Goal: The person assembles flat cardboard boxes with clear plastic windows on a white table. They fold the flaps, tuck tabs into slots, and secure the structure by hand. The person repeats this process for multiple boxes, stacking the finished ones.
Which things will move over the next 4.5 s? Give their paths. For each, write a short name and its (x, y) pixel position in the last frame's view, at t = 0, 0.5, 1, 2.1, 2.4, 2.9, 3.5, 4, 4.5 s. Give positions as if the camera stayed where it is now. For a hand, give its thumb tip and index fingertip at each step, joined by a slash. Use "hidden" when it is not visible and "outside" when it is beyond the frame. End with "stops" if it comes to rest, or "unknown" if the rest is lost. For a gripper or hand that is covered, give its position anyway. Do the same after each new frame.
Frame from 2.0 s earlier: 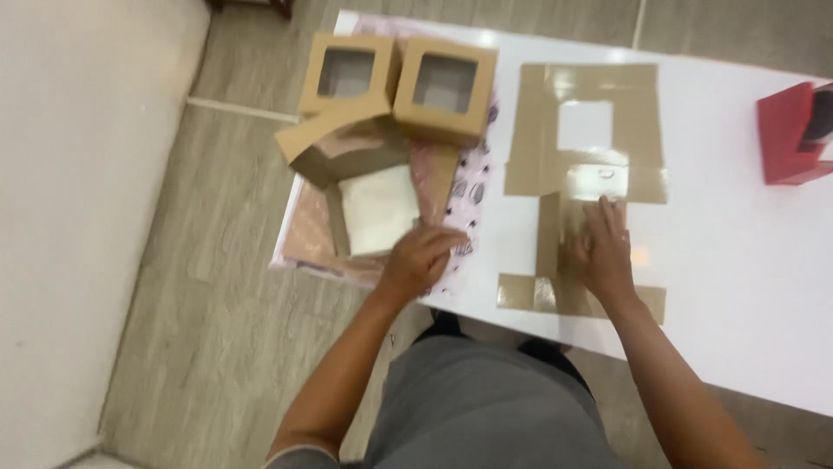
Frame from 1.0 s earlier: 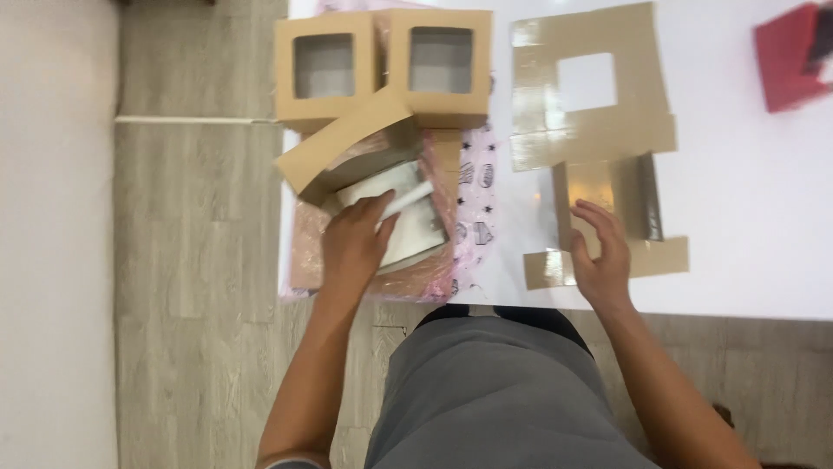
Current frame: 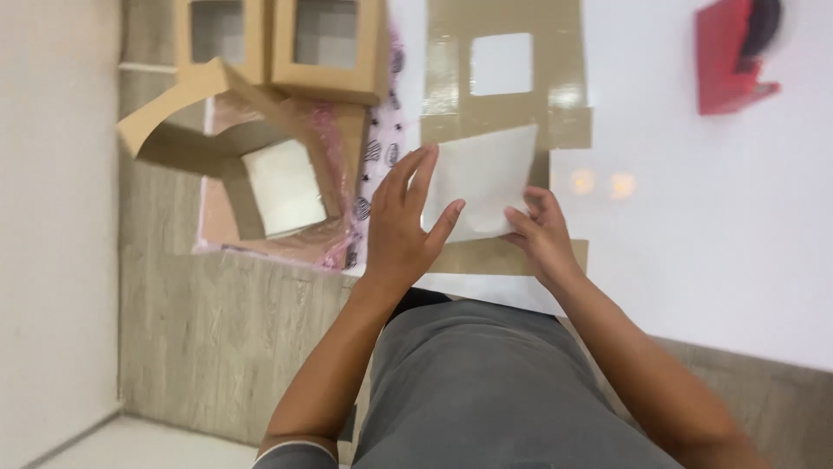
open cardboard box with raised lid: (254, 163) (258, 160) (265, 153) (272, 166) (274, 157) (270, 157) (270, 157) (270, 157) (247, 157)
white paper liner sheet: (479, 182) (525, 195) (503, 179) stops
stack of white paper liners: (285, 188) (285, 188) (285, 188) (278, 176) (286, 176) (288, 189) (298, 194) (304, 195) (275, 177)
left hand: (458, 201)/(437, 149) (213, 202)/(182, 197) (254, 209)/(259, 189) (269, 190)/(239, 156) (273, 191)/(265, 164) (262, 181)/(281, 169) (261, 191)/(271, 173) (266, 191)/(277, 174) (225, 194)/(221, 164)
right hand: (512, 212)/(526, 191) (555, 218)/(575, 193) (320, 223)/(303, 200) (269, 226)/(269, 193) (270, 212)/(290, 179) (260, 205)/(287, 184) (287, 195)/(298, 184) (292, 206)/(303, 187) (264, 201)/(281, 177)

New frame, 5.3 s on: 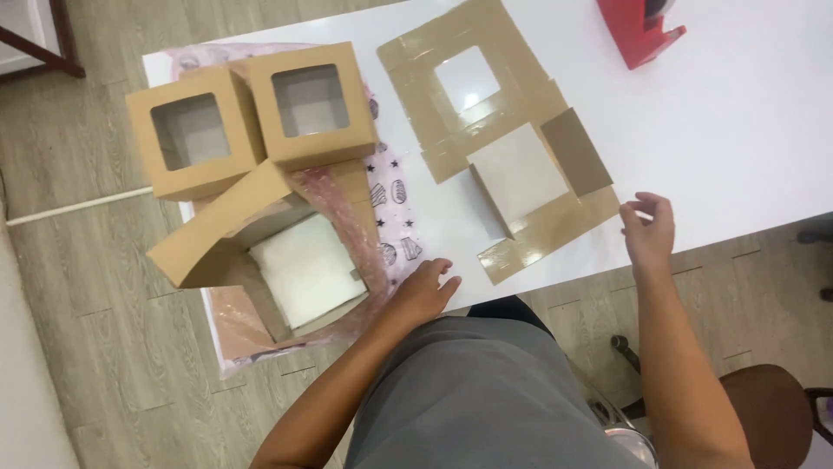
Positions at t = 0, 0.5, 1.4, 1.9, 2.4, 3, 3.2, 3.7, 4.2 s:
cardboard window box blank: (495, 133) (501, 135) (483, 123) (466, 133) (477, 130) (472, 145) (458, 151) (467, 169) (469, 178)
left hand: (456, 276)/(450, 267) (503, 259)/(460, 245) (506, 273)/(493, 243) (472, 271)/(472, 248) (451, 257)/(454, 249) (442, 240)/(433, 196) (432, 245)/(422, 234) (432, 254)/(427, 253) (435, 253)/(428, 259)
right hand: (623, 207)/(636, 195) (600, 205)/(626, 178) (545, 252)/(541, 227) (528, 257)/(519, 236) (533, 238)/(534, 235) (526, 232)/(530, 243) (523, 241)/(531, 239) (467, 258)/(459, 241) (439, 292)/(438, 260)

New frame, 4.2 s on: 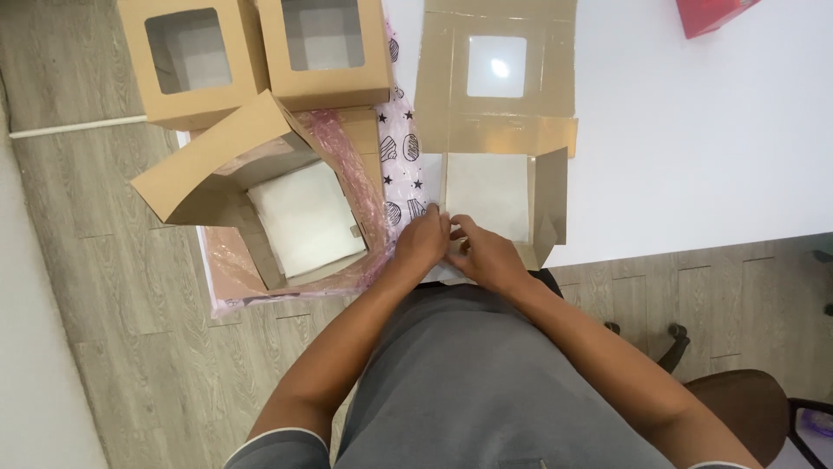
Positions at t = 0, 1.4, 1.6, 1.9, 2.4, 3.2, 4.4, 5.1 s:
cardboard window box blank: (495, 137) (506, 125) (499, 126) (503, 128) (512, 120) (484, 104) stops
left hand: (447, 214)/(438, 220) (463, 214)/(462, 212) (462, 215)/(460, 215) (465, 219)/(461, 217) (471, 215)/(468, 219) (457, 209)/(454, 210) stops
right hand: (446, 256)/(449, 222) (471, 238)/(472, 236) (466, 239)/(470, 238) (470, 232)/(475, 226) (471, 223)/(476, 218) (460, 215)/(463, 209) (458, 221)/(460, 209) (460, 210)/(463, 200)

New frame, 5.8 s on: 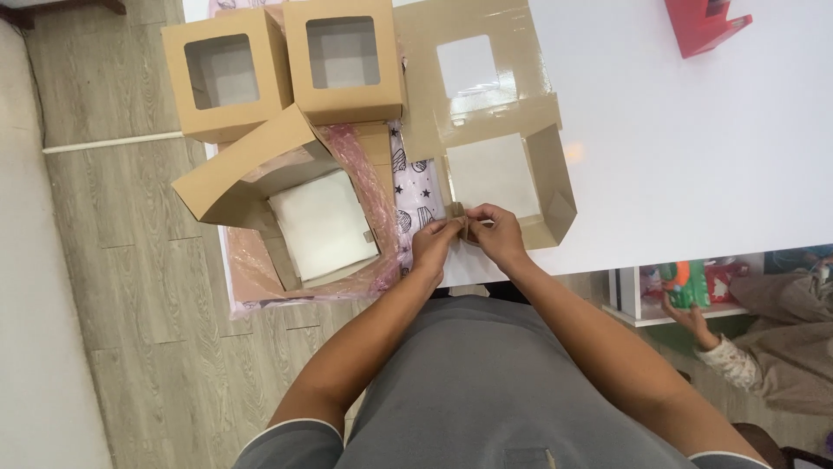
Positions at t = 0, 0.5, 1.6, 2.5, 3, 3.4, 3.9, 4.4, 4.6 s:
cardboard window box blank: (482, 128) (482, 130) (481, 130) (484, 140) (478, 139) (463, 139) (482, 144) (493, 156) (506, 164)
white paper liner sheet: (492, 176) (492, 176) (492, 176) (504, 207) (506, 195) (500, 192) (524, 206) (503, 220) (516, 227)
left hand: (464, 219)/(458, 219) (463, 220)/(458, 222) (453, 223)/(456, 233) (470, 236)/(455, 243) (514, 229)/(509, 228) unknown
right hand: (466, 223)/(464, 214) (464, 221)/(463, 215) (463, 227)/(461, 218) (589, 181)/(577, 166) unknown

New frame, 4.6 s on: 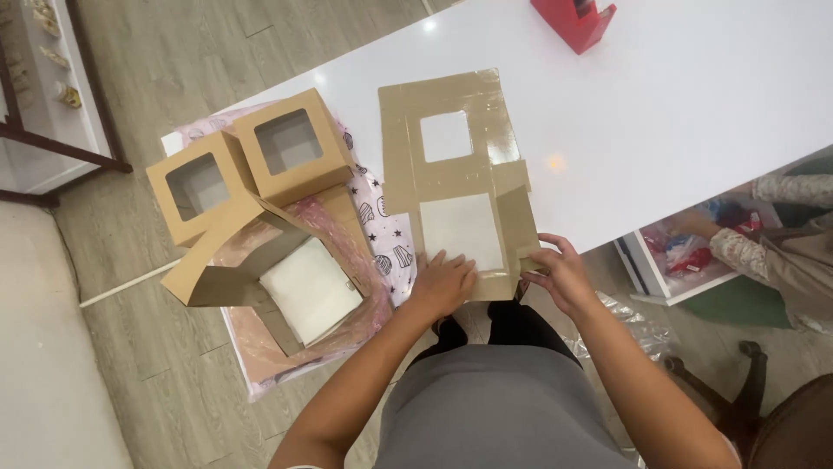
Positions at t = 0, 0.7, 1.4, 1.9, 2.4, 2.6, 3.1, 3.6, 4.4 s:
cardboard window box blank: (456, 186) (494, 181) (517, 185) (494, 175) (463, 170) (443, 176) (433, 186) (442, 190) (438, 182)
white paper liner sheet: (461, 232) (492, 231) (524, 237) (502, 227) (463, 223) (448, 228) (441, 227) (452, 223) (450, 220)
left hand: (475, 271)/(473, 263) (532, 264)/(524, 258) (554, 278)/(539, 267) (536, 272)/(523, 259) (499, 278)/(489, 261) (492, 277)/(483, 260) (484, 258)/(481, 254) (493, 252)/(491, 242) (494, 242)/(492, 230)
right hand: (533, 255)/(539, 237) (561, 256)/(562, 241) (587, 273)/(577, 253) (553, 268)/(552, 246) (504, 274)/(506, 252) (495, 270)/(496, 254) (581, 128)/(613, 38) outside (497, 249)/(498, 212)

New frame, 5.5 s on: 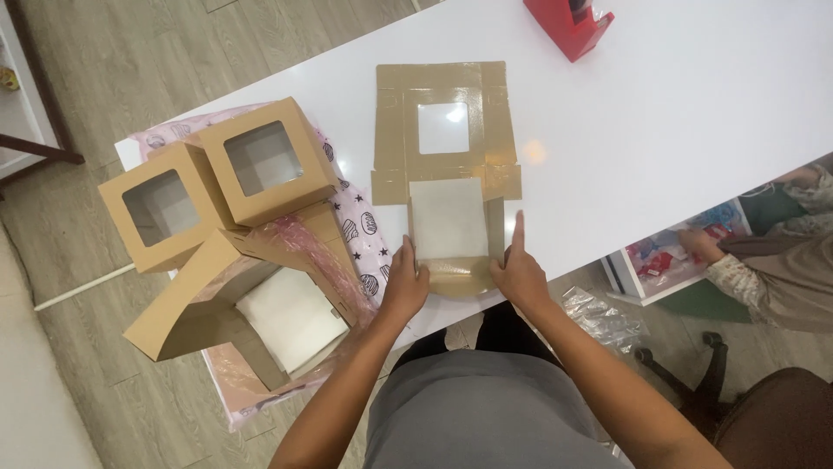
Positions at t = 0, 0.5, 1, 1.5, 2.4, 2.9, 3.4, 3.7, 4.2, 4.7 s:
cardboard window box blank: (446, 176) (468, 141) (458, 122) (453, 241) (533, 305) (696, 396) (667, 409) (554, 405) (544, 450) outside
white paper liner sheet: (449, 218) (473, 186) (479, 194) (458, 307) (516, 372) outside outside outside outside outside
left hand: (423, 265)/(407, 237) (440, 251)/(424, 222) (447, 223)/(378, 181) (410, 292)/(370, 222) (473, 289)/(490, 277) (668, 366)/(681, 352) (624, 422)/(602, 341) (492, 391)/(507, 343) (495, 422)/(499, 398) outside
right hand: (498, 266)/(519, 217) (526, 228)/(526, 203) (552, 209)/(545, 169) (527, 260)/(532, 185) (601, 299)/(586, 287) (730, 404)/(721, 389) (741, 460)/(719, 394) (625, 446)/(620, 392) outside outside

